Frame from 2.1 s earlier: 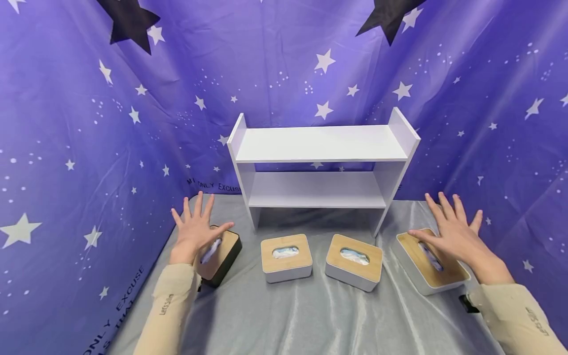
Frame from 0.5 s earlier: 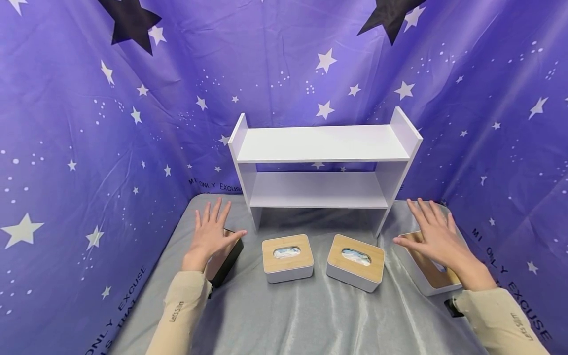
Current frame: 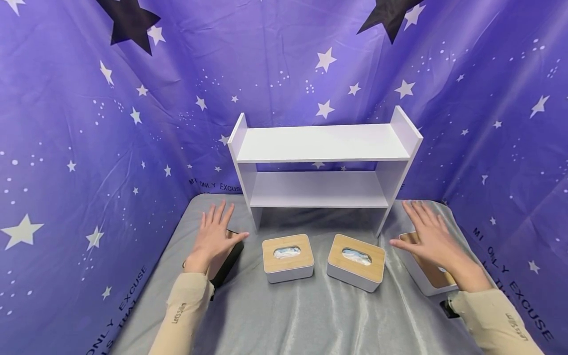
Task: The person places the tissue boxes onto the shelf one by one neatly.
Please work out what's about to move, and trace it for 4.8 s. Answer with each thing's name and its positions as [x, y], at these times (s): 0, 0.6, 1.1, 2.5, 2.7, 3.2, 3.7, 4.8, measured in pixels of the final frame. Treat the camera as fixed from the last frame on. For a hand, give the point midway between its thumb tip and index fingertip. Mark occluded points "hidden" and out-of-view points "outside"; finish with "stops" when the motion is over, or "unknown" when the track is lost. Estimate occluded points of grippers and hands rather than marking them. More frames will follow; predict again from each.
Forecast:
left hand: [243, 220] [245, 223] [249, 225] [255, 228] [257, 231] [262, 236] [264, 241] [270, 251]
right hand: [404, 221] [395, 226] [389, 230] [369, 243] [366, 245] [356, 250] [344, 255] [318, 257]

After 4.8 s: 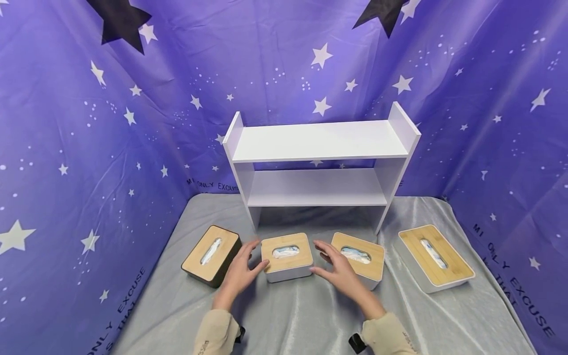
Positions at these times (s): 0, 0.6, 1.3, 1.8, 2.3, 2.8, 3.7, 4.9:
small white tissue box with wooden lid: [287, 256] [287, 256] [286, 256] [285, 252] [287, 246] [292, 235] [293, 214] [287, 199]
left hand: [268, 251] [272, 258] [272, 261] [270, 254] [270, 248] [274, 238] [274, 216] [268, 199]
right hand: [316, 256] [311, 258] [310, 260] [311, 256] [318, 250] [325, 245] [324, 221] [317, 203]

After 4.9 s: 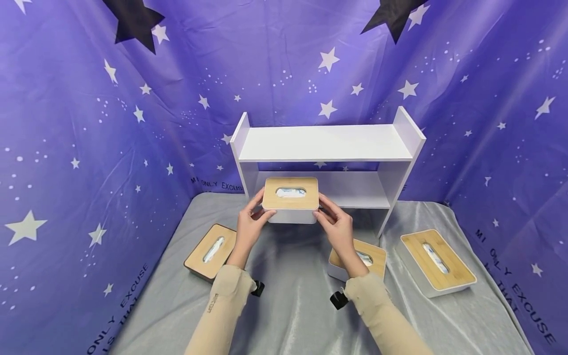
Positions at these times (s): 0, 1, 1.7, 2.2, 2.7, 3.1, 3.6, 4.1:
small white tissue box with wooden lid: [291, 199] [287, 193] [284, 187] [281, 183] stops
left hand: [273, 198] [268, 198] [265, 200] [265, 200] [270, 208] [279, 215] [297, 225] [314, 235]
right hand: [321, 203] [316, 203] [311, 202] [305, 203] [310, 207] [320, 212] [336, 219] [365, 228]

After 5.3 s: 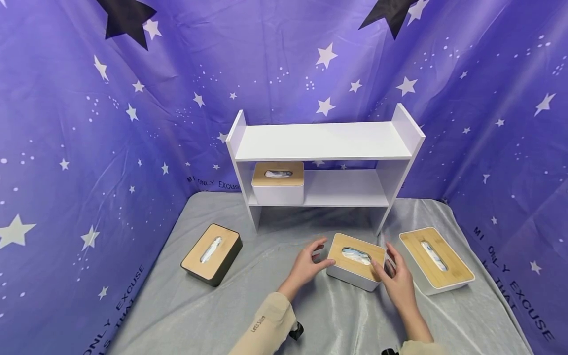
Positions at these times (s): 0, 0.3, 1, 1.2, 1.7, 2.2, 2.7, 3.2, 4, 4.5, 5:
white tissue box with wooden lid: [356, 261] [356, 261] [356, 260] [356, 260] [356, 261] [356, 260] [356, 255] [358, 243] [353, 217] [352, 210] [353, 205]
left hand: [336, 251] [338, 253] [339, 255] [339, 256] [340, 257] [340, 257] [338, 252] [337, 241] [330, 218] [329, 211] [331, 207]
right hand: [386, 253] [387, 257] [384, 267] [383, 268] [381, 271] [382, 271] [384, 264] [387, 251] [384, 224] [383, 215] [385, 211]

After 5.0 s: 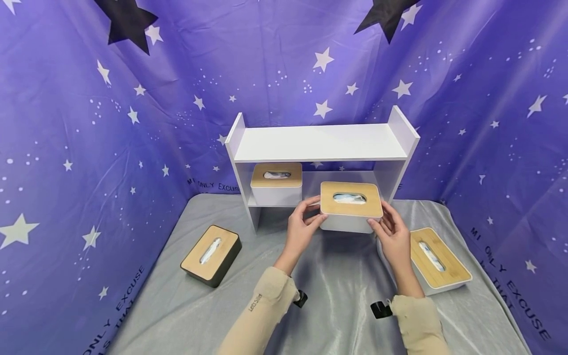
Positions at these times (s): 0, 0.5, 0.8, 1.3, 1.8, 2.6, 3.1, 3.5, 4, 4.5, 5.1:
white tissue box with wooden lid: [350, 205] [351, 204] [352, 201] [351, 197] [350, 191] [350, 184] stops
left hand: [328, 207] [329, 205] [330, 203] [329, 198] [328, 199] [334, 200] [333, 207] [331, 215] [320, 224] [300, 234] [255, 236]
right hand: [382, 210] [382, 207] [383, 205] [383, 207] [383, 205] [378, 201] [374, 208] [362, 216] [342, 222] [324, 230] [310, 239]

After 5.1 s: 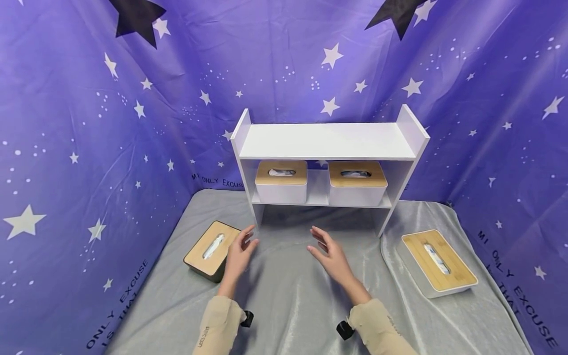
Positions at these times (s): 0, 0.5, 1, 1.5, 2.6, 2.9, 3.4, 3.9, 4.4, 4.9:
dark tissue box with wooden lid: [214, 250] [214, 250] [214, 250] [214, 251] [229, 253] [233, 254] [233, 253] [234, 250] [242, 248] [256, 244]
left hand: [258, 233] [213, 238] [198, 257] [202, 266] unknown
right hand: [314, 238] [312, 242] [313, 243] [312, 245] [295, 252] [279, 256] [264, 258] [264, 255] [274, 252] [290, 252]

